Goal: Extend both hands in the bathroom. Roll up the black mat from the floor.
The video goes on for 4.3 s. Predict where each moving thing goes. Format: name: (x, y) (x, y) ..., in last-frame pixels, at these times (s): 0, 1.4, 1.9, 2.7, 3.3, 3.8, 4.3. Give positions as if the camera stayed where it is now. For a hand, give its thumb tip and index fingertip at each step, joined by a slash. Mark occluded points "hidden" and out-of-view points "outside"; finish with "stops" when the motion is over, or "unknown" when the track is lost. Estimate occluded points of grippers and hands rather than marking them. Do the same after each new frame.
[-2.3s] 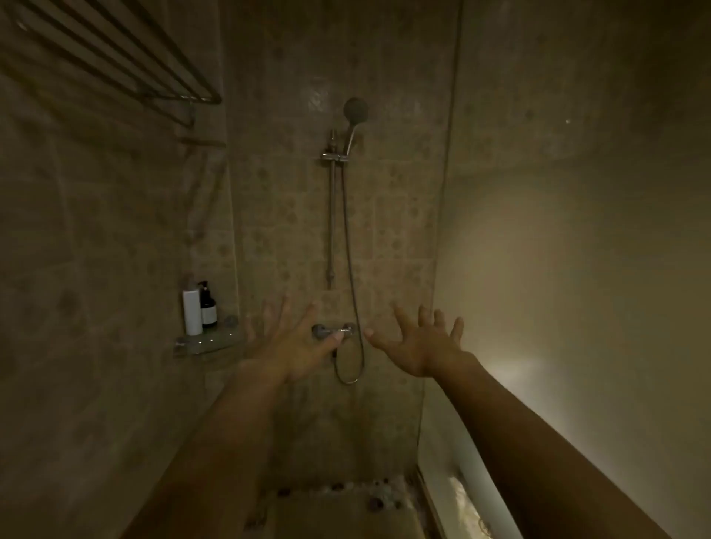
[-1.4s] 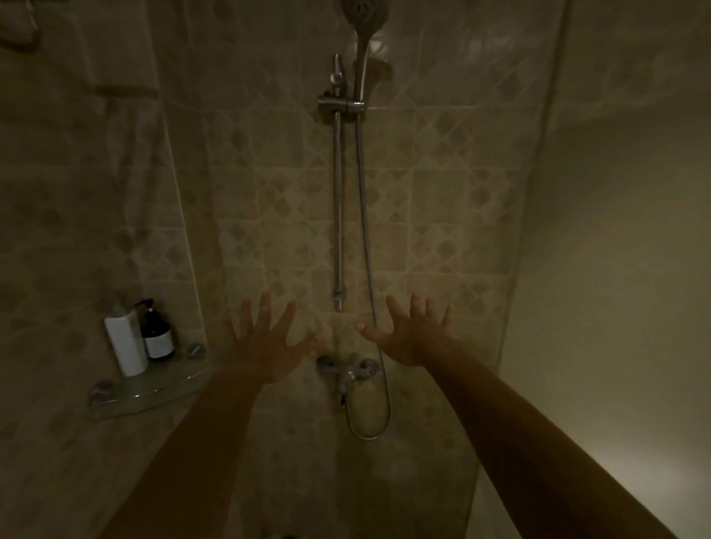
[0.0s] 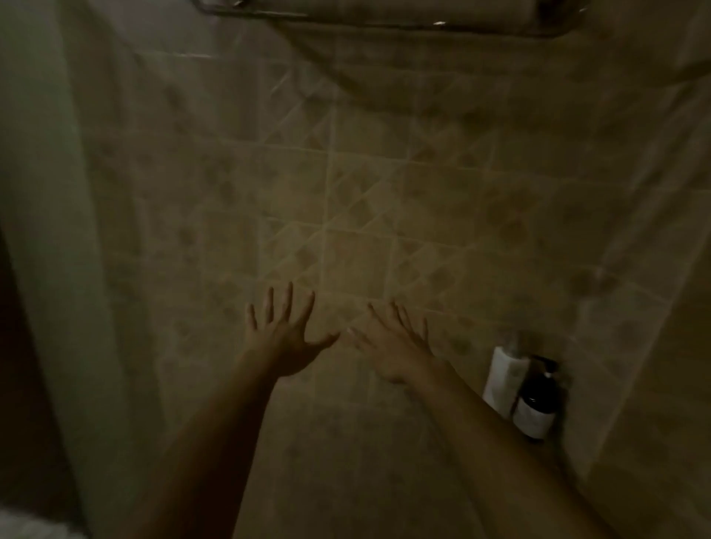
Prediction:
left hand: (345, 331)/(317, 285) outside outside outside outside outside outside
right hand: (356, 329)/(363, 306) outside outside outside outside outside outside

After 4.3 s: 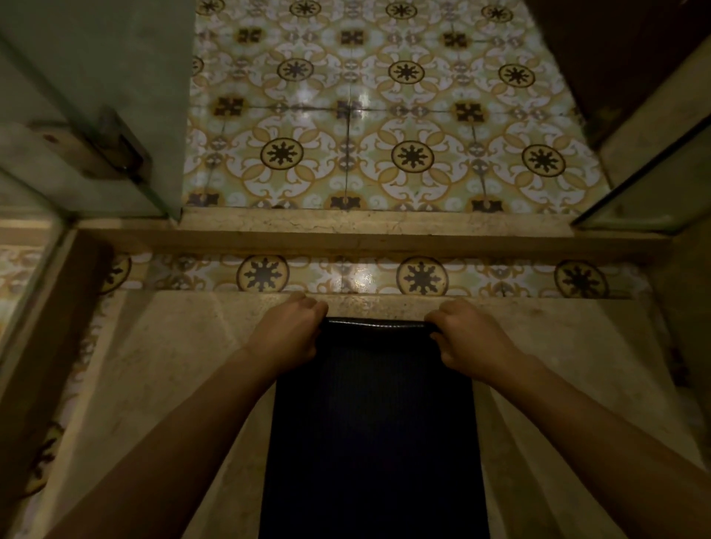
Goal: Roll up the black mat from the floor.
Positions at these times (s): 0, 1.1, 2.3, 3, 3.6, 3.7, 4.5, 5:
black rubber mat: (374, 431) (377, 432) (376, 452) (377, 461) (377, 467) (377, 468) (378, 488) (379, 493)
left hand: (318, 327)/(320, 317) (315, 335)/(326, 319) (310, 364)/(321, 349) (311, 359)/(323, 349) (309, 364)/(320, 350) (308, 364)/(320, 352) (309, 390)/(321, 371) (306, 401)/(315, 386)
right hand: (433, 333)/(431, 324) (446, 337)/(434, 326) (452, 368)/(434, 344) (448, 364)/(430, 343) (451, 371)/(442, 367) (452, 370)/(443, 361) (453, 388)/(441, 372) (458, 397)/(444, 378)

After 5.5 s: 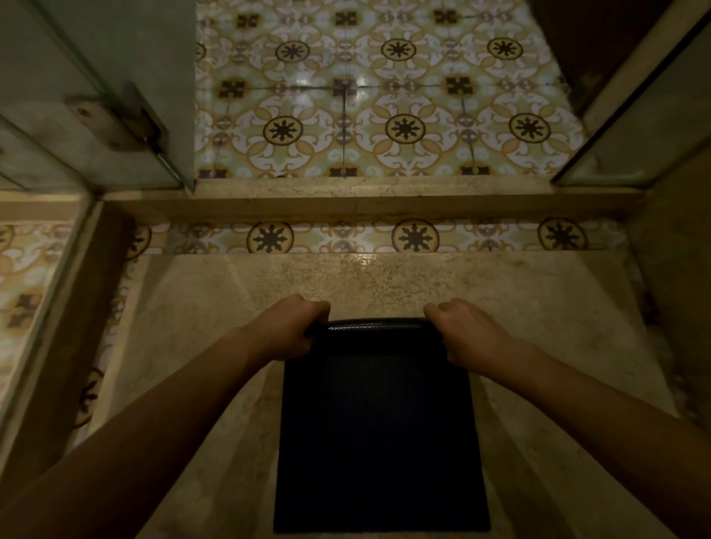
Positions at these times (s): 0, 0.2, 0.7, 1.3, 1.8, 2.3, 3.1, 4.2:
black rubber mat: (380, 422) (380, 422) (380, 426) (380, 426) (380, 431) (379, 427) (381, 364) (383, 377)
left hand: (312, 337)/(320, 325) (312, 338)/(319, 326) (313, 338)/(321, 330) (315, 350)/(324, 335) (313, 357)/(323, 340) (321, 357)/(333, 340) (321, 305)/(332, 288) (317, 331)/(327, 319)
right hand: (450, 337)/(435, 320) (451, 335)/(435, 319) (451, 341)/(438, 324) (447, 351)/(429, 331) (444, 353)/(426, 330) (444, 365)/(436, 341) (447, 309)/(434, 282) (454, 336)/(438, 321)

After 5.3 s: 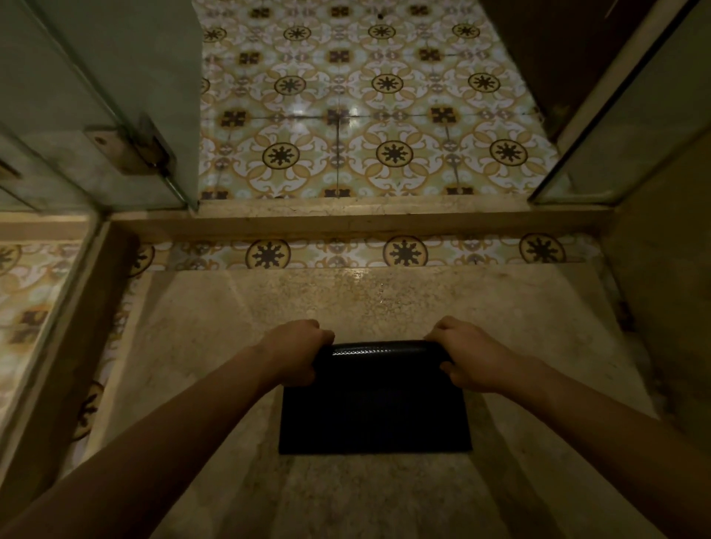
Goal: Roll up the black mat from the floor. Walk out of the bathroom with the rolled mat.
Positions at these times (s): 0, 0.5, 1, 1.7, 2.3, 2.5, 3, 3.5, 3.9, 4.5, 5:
black rubber mat: (377, 395) (376, 405) (376, 407) (378, 425) (378, 437) (495, 351) hidden hidden hidden outside outside
left hand: (315, 367)/(326, 347) (311, 388)/(329, 366) (313, 389)/(327, 372) (316, 443)/(320, 398) (268, 495)/(287, 418) unknown
right hand: (441, 368)/(426, 345) (446, 386)/(435, 368) (438, 390)/(428, 368) (446, 434)/(438, 397) (492, 469)/(476, 415) outside/(690, 225) unknown

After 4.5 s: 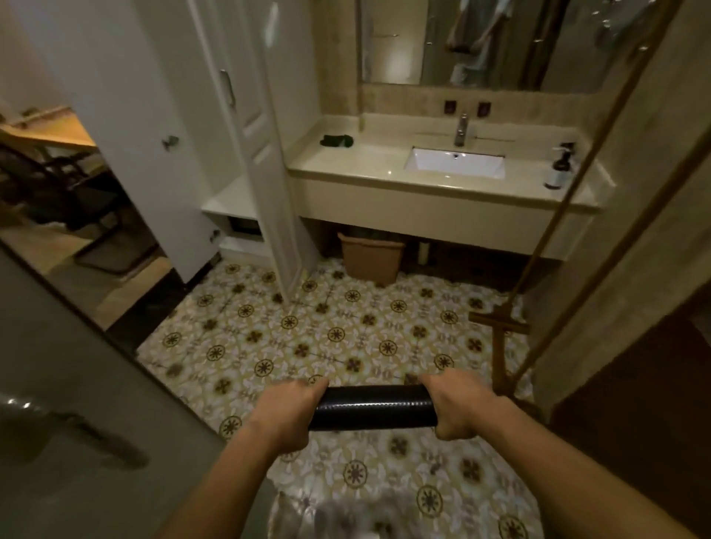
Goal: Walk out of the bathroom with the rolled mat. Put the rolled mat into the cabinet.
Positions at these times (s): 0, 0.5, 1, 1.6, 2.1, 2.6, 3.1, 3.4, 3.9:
black rubber mat: (373, 407) (282, 264) (220, 226) (140, 195) (163, 163) (205, 144) (239, 157) (248, 172) (252, 175)
left hand: (306, 422)/(324, 384) (241, 284)/(247, 259) (192, 247)/(193, 228) (110, 208)/(112, 195) (137, 171)/(144, 165) (180, 142)/(187, 137) (220, 148)/(222, 157) (233, 162)/(234, 170) (239, 172)/(239, 176)
right hand: (437, 425)/(425, 393) (321, 267)/(315, 254) (253, 220)/(247, 213) (172, 194)/(165, 188) (183, 165)/(183, 161) (224, 152)/(228, 153) (251, 155)/(258, 163) (262, 173)/(266, 178) (266, 175)/(272, 178)

